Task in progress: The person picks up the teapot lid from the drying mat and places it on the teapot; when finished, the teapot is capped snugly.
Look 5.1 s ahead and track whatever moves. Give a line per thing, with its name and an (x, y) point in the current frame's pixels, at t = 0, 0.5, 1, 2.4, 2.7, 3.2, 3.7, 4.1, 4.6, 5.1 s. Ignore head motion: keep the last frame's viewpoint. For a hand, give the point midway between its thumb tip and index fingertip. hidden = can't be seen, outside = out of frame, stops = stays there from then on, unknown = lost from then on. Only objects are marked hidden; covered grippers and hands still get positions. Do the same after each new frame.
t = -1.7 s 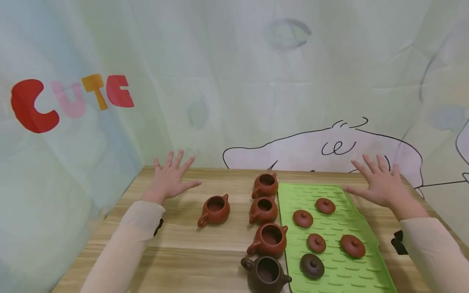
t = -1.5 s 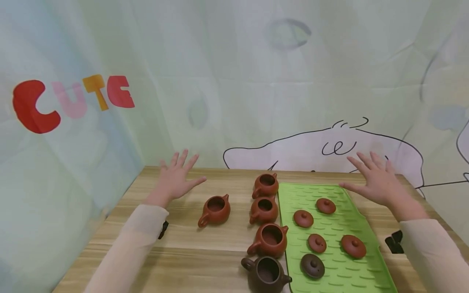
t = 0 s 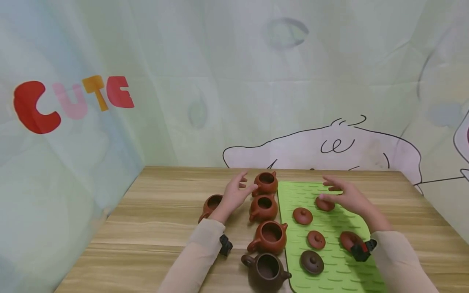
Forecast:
red clay teapot lid: (325, 203) (325, 203) (324, 203) (323, 202) (318, 196) (304, 182) (283, 176) (273, 175) (268, 176) (267, 177)
left hand: (243, 177) (246, 182) (249, 187) stops
right hand: (311, 185) (311, 194) (311, 200) (312, 199) (307, 193) (294, 179) (275, 173) (264, 173) (259, 173) (258, 175)

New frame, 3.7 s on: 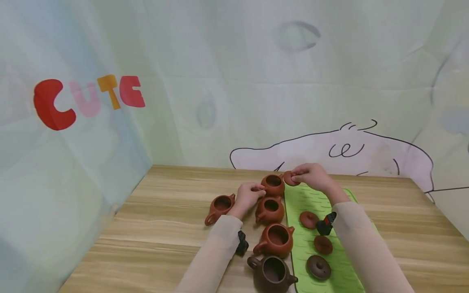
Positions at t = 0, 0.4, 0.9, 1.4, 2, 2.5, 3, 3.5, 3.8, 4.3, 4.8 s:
red clay teapot lid: (291, 178) (280, 178) (275, 178) stops
left hand: (256, 189) (256, 189) (256, 190) (256, 190) (256, 189) (256, 189) (246, 180) (228, 191) (219, 196) (206, 203) (203, 209)
right hand: (282, 176) (271, 175) (266, 175) (265, 177) (264, 178) (265, 176) (283, 169) (300, 182) (300, 192) (300, 205) (299, 210)

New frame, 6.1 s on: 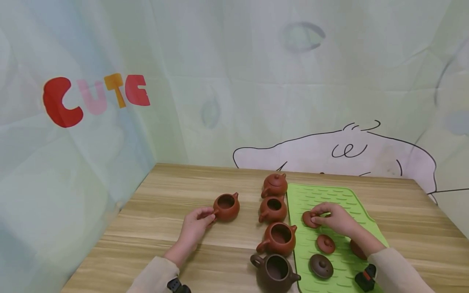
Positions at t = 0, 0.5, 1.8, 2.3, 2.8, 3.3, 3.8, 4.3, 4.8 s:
red clay teapot lid: (311, 219) (312, 219) (276, 191) (251, 187) (236, 189) (227, 196) (226, 200) stops
right hand: (300, 215) (300, 214) (265, 186) (242, 185) (226, 186) (218, 192) (216, 196) stops

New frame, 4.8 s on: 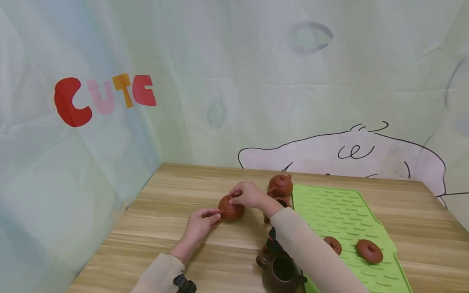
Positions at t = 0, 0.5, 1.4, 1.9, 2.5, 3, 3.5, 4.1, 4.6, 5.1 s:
small red clay teapot lid: (333, 245) (333, 245) (333, 245) (333, 245) (333, 245) (331, 244) (331, 244) (329, 239) (313, 212) (291, 197)
left hand: (212, 213) (214, 211) (241, 208) (254, 213) (258, 212) stops
right hand: (221, 199) (229, 185) (305, 197) (322, 219) (319, 235) (319, 239) (318, 240) (317, 235) (302, 208) (281, 195)

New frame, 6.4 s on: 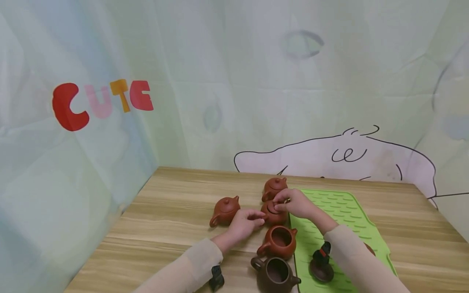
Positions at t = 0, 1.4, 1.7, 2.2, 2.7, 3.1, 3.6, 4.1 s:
left hand: (256, 217) (256, 216) (253, 213) (253, 226) (254, 239) (254, 243) stops
right hand: (265, 204) (266, 202) (280, 200) (315, 213) (340, 232) (349, 242) (350, 243) (350, 245)

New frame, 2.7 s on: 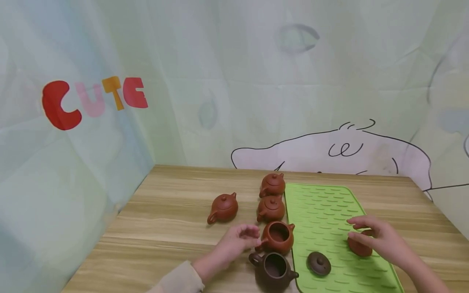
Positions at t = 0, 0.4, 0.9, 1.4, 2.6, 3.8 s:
large red clay teapot lid: (360, 246) (360, 246) (359, 245) (359, 246) (345, 235) (298, 227)
right hand: (337, 227) (346, 236) (347, 237) (347, 240) (335, 231) (288, 225)

